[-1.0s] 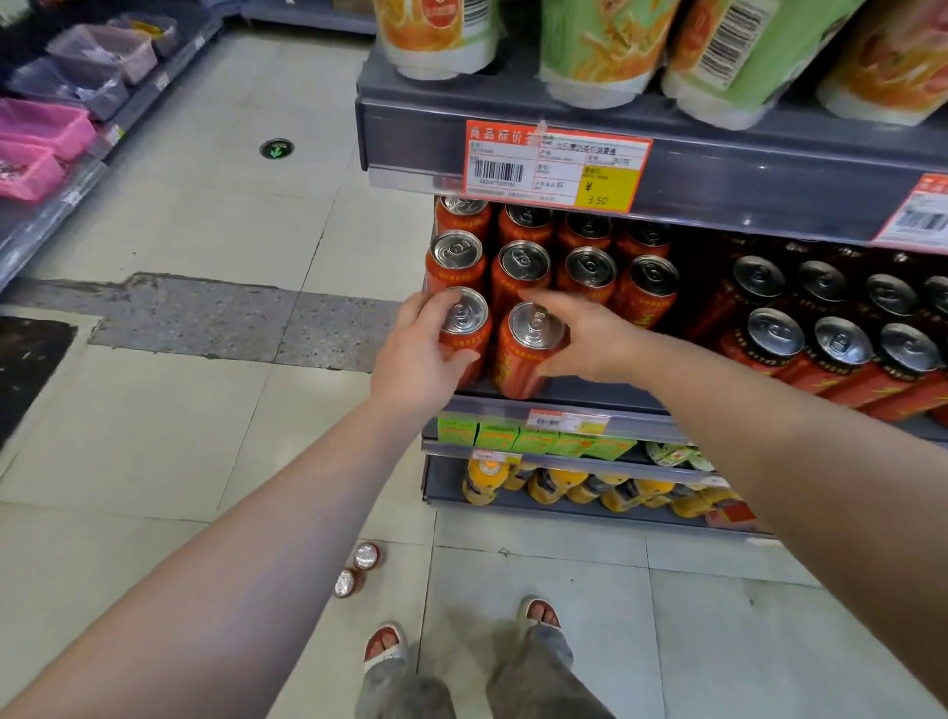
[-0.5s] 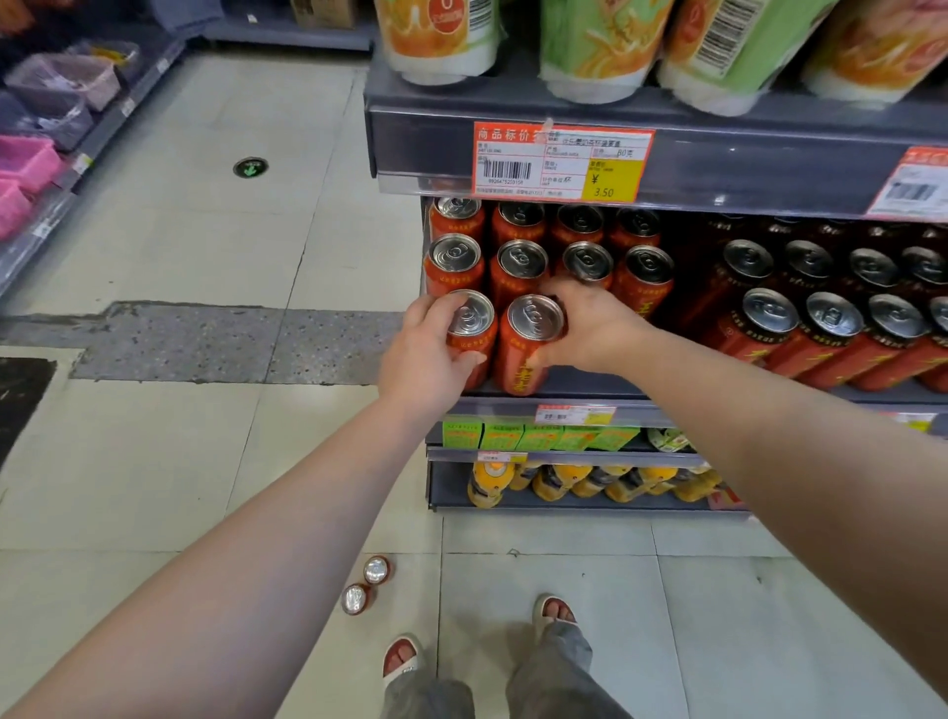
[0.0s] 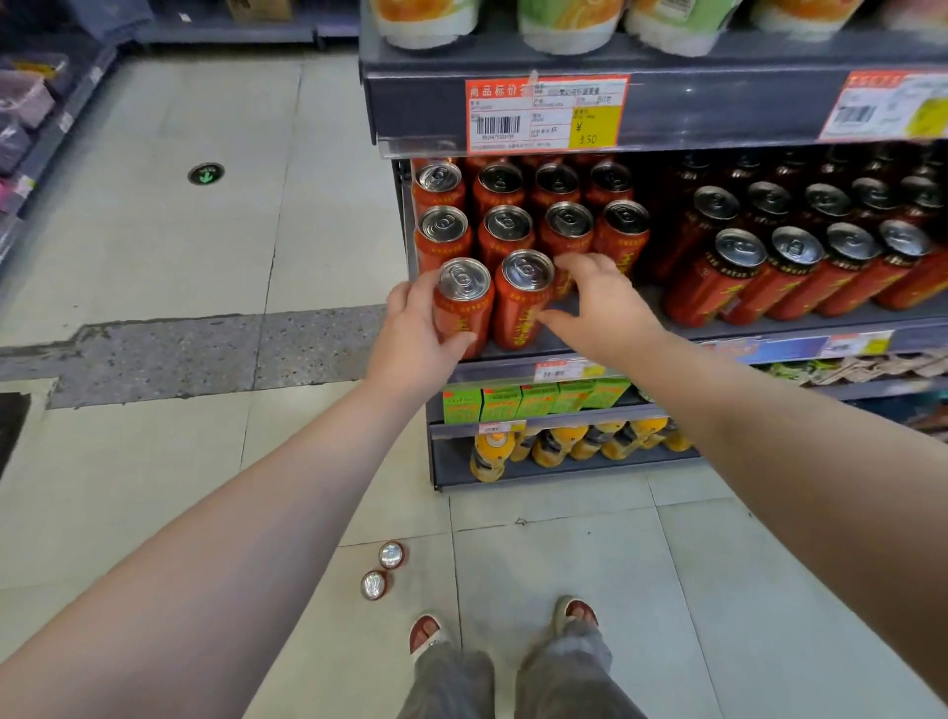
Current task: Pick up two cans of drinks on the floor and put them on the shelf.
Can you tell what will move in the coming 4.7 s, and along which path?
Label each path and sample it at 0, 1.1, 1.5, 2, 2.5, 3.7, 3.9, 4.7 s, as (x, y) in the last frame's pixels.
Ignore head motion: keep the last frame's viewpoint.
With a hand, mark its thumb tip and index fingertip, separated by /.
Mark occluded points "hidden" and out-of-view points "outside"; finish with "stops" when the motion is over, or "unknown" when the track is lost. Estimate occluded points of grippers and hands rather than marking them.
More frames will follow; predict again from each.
red drink can: (375, 584) (375, 584) (375, 584) (375, 584) (379, 582) (282, 591) (362, 584) (739, 525)
red drink can: (393, 554) (393, 554) (393, 554) (393, 554) (391, 556) (358, 547) (461, 541) (865, 341)
left hand: (470, 332)/(437, 270) (291, 673)/(250, 653) (318, 641)/(290, 627) (383, 602)/(349, 593) (390, 587)/(365, 574) (319, 598)/(272, 577) (391, 594)/(325, 549) (788, 532)/(704, 472)
right hand: (539, 308)/(555, 256) (387, 580)/(378, 549) (373, 567)/(364, 544) (401, 568)/(387, 537) (398, 568)/(384, 541) (353, 581)/(372, 506) (461, 546)/(473, 492) (795, 328)/(807, 270)

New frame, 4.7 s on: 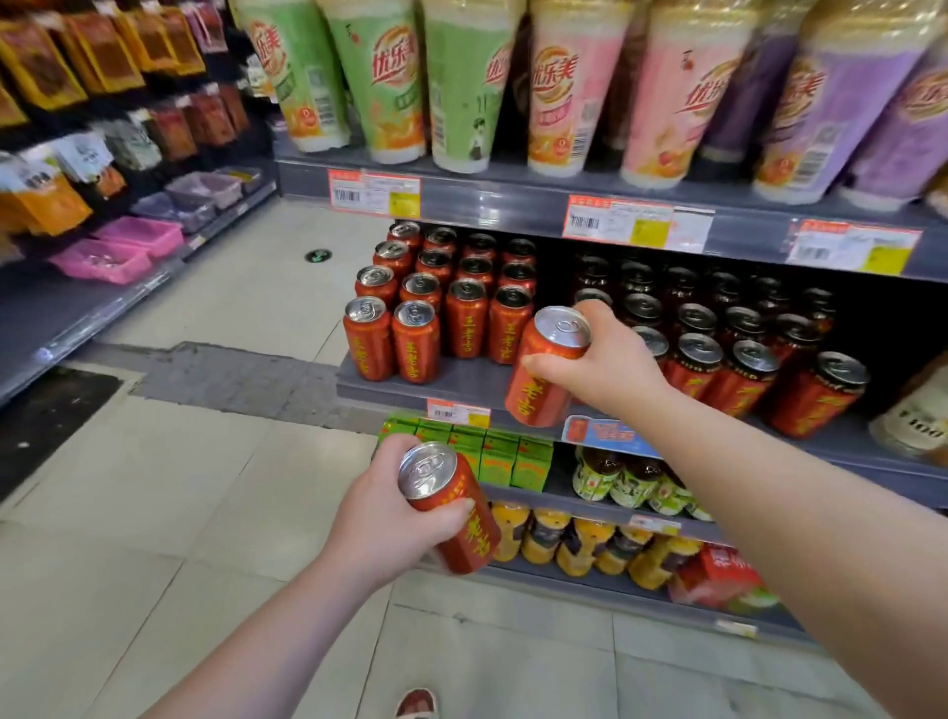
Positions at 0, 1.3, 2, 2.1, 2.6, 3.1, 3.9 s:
red drink can: (447, 504) (482, 374) (515, 358) (513, 358) (505, 353) (501, 375) (501, 375)
red drink can: (547, 365) (473, 299) (473, 299) (473, 299) (473, 299) (446, 323) (456, 366)
left hand: (469, 510)/(434, 454) (502, 378)/(485, 347) (515, 368)/(525, 321) (513, 369)/(523, 315) (392, 353)/(381, 289) (371, 346)/(373, 296) (369, 345)/(374, 297)
right hand: (522, 357)/(559, 325) (551, 339)/(554, 318) (570, 334)/(569, 315) (555, 338)/(556, 316) (480, 353)/(491, 309) (453, 353)/(455, 301) (403, 339)/(427, 302)

